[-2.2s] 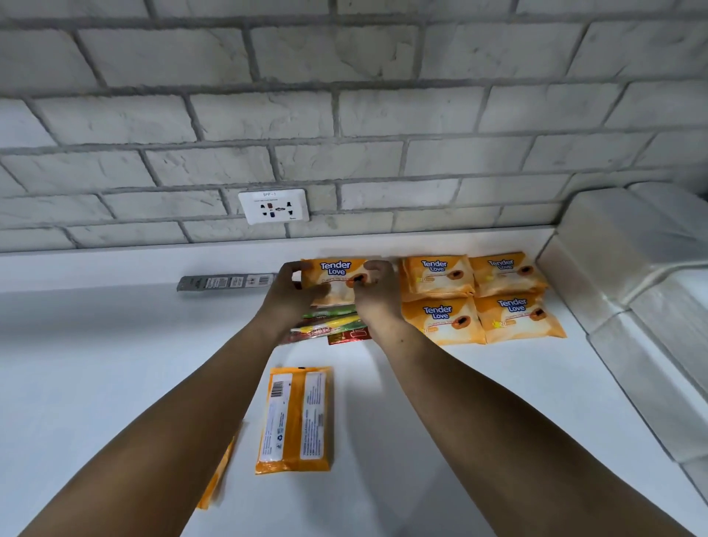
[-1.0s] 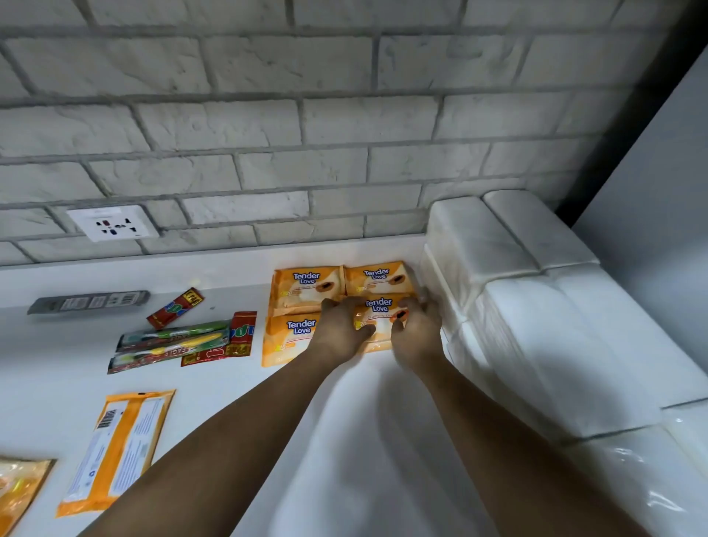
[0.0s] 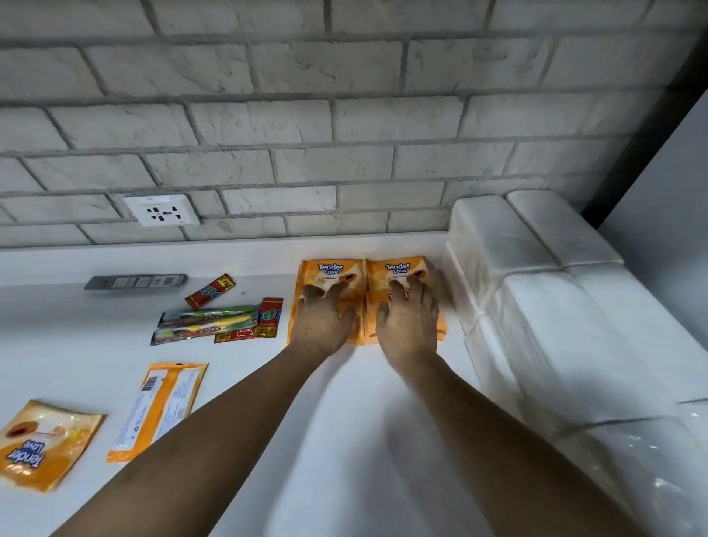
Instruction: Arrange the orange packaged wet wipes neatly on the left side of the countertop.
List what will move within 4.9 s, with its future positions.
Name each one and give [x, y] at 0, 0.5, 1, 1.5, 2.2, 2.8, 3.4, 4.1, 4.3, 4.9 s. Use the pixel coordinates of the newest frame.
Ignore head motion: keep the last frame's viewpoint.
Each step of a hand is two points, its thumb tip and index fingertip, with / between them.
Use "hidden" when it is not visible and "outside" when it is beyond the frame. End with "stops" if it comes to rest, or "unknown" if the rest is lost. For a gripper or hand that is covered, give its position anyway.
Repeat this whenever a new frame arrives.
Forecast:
orange wet wipes pack: [159, 410] [159, 410] [153, 413] [173, 385] [246, 313] [323, 315] [327, 316] [338, 315] stops
left hand: [351, 305]/[344, 282] [202, 349]/[188, 329] [153, 399]/[131, 377] [150, 369]/[158, 362] [249, 302]/[257, 310] [306, 312]/[300, 306] [320, 337]/[314, 313] [186, 360]/[172, 338] [109, 388]/[92, 365] [16, 436]/[2, 429]
right hand: [386, 304]/[396, 289] [251, 347]/[263, 320] [164, 397]/[189, 370] [189, 378]/[193, 369] [265, 332]/[255, 310] [342, 332]/[337, 307] [335, 333]/[338, 308] [226, 366]/[231, 334] [150, 400]/[157, 365] [47, 465]/[60, 440]

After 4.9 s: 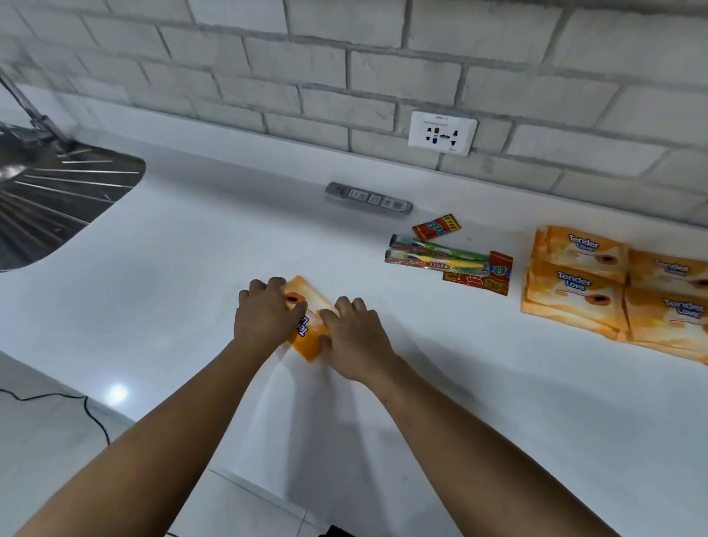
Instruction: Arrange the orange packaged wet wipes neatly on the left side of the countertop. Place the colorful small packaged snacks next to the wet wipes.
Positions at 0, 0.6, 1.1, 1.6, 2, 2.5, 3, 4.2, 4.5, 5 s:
orange wet wipes pack: [306, 318] [339, 339] [340, 335] [408, 318] [528, 304] [672, 285] [695, 272] [678, 274] stops
left hand: [305, 301]/[280, 289] [363, 328]/[324, 286] [359, 332]/[322, 320] [408, 310]/[395, 286] [513, 304]/[485, 267] [650, 289]/[636, 260] [682, 270]/[674, 251] [545, 267]/[523, 241] [477, 272]/[464, 254] [432, 280]/[439, 254]
right hand: [322, 333]/[325, 316] [364, 323]/[357, 304] [373, 330]/[376, 315] [444, 312]/[445, 308] [579, 309]/[580, 306] outside outside [594, 280]/[601, 250] [508, 279]/[512, 255] [460, 287]/[476, 260]

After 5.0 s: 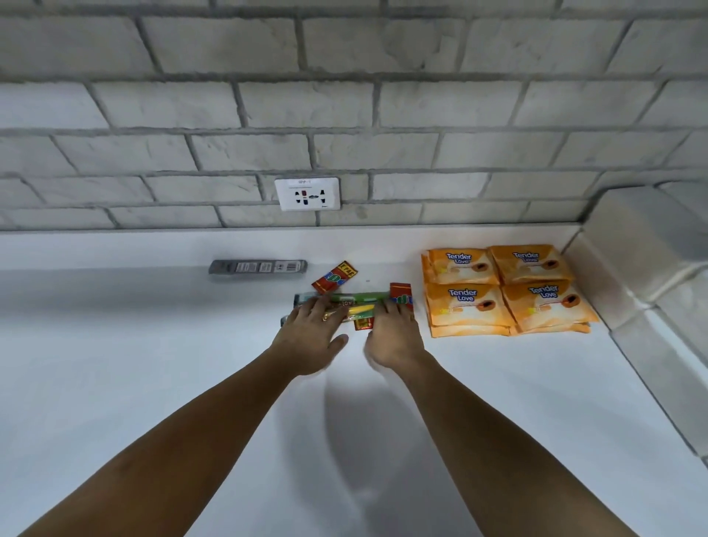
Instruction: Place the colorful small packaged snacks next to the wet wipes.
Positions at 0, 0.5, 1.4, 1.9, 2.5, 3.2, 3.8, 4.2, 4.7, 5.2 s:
small red snack packet: [334, 277] [334, 277] [334, 277] [334, 277] [334, 277] [334, 277] [334, 277] [331, 268] [332, 279] [348, 290]
small red snack packet: [402, 297] [402, 297] [379, 290] [374, 289] [379, 279] [375, 269] stops
packaged green toothbrush: [344, 299] [320, 299] [282, 307] [266, 311] stops
packaged yellow toothbrush: [345, 313] [336, 312] [281, 326] [284, 329] stops
left hand: [344, 336]/[343, 306] [345, 318]/[354, 292] [351, 316]/[359, 295] [342, 303]/[341, 283] [374, 306]/[366, 282] [374, 296]/[364, 274] [373, 294]/[364, 271] [337, 286]/[327, 279] [328, 292]/[326, 287] [330, 302]/[331, 287]
right hand: [373, 333]/[379, 301] [363, 325]/[364, 290] [377, 322]/[385, 293] [375, 319]/[385, 288] [376, 309]/[385, 275] [375, 293]/[382, 266] [372, 294]/[383, 265] [349, 295]/[348, 270] [347, 308]/[341, 285] [362, 316]/[359, 292]

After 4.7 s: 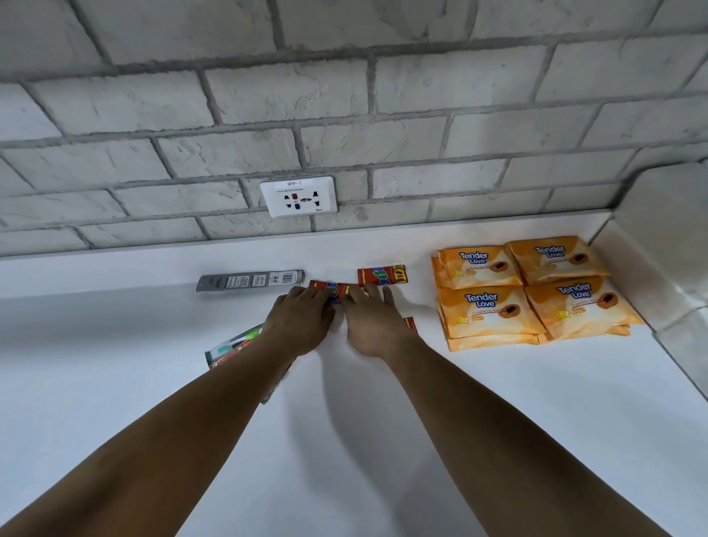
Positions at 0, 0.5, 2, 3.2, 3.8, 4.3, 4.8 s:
small red snack packet: [333, 290] [352, 301] [385, 293] stops
small red snack packet: [407, 326] [407, 326] [407, 326] [399, 324] [392, 314] stops
left hand: [329, 306]/[327, 300] [332, 317]/[333, 299] [371, 320]/[369, 298] [380, 346]/[373, 317] [378, 342]/[369, 315] [357, 343]/[346, 318] [286, 356]/[274, 329]
right hand: [352, 323]/[343, 297] [369, 331]/[365, 304] [396, 332]/[396, 290] [403, 355]/[399, 317] [402, 352]/[397, 311] [394, 358]/[387, 319] [351, 357]/[334, 316]

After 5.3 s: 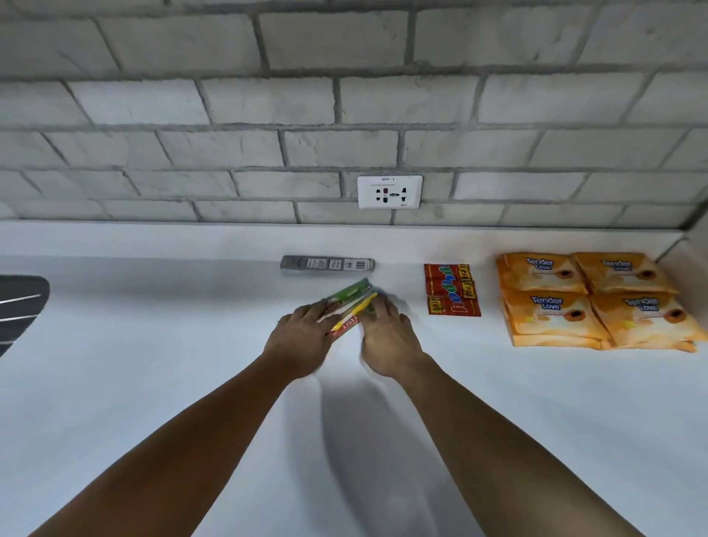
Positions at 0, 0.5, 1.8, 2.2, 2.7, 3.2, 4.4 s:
packaged green toothbrush: [331, 302] [306, 307] [342, 308] [342, 308] [338, 309] [333, 310] [368, 288]
packaged yellow toothbrush: [345, 321] [300, 336] [329, 336] stops
blue toothbrush in gray-backed package: [327, 264] [327, 264] [344, 277] [358, 274] [365, 267] stops
left hand: [333, 331]/[340, 312] [286, 345]/[304, 333] [334, 296]/[328, 272] [352, 297]/[347, 277] [363, 291]/[356, 269] [324, 310]/[320, 289] [346, 307]/[339, 285]
right hand: [369, 339]/[361, 310] [348, 309]/[342, 289] [374, 295]/[370, 277] [384, 302]/[386, 284] [383, 291]/[392, 273] [360, 308]/[358, 286] [391, 314]/[395, 293]

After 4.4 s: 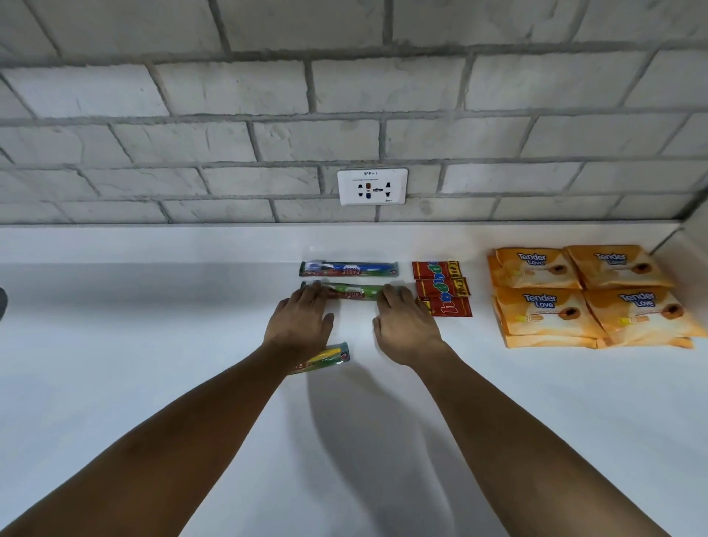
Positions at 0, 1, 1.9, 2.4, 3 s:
packaged yellow toothbrush: [316, 359] [302, 369] [316, 355] [344, 315] [346, 305]
left hand: [329, 312]/[322, 288] [311, 334]/[299, 308] [324, 354]/[316, 325] [344, 326]/[337, 297] [340, 318]/[335, 291]
right hand: [378, 317]/[382, 294] [332, 355]/[333, 324] [348, 363]/[354, 328] [368, 335]/[373, 302] [363, 328]/[367, 296]

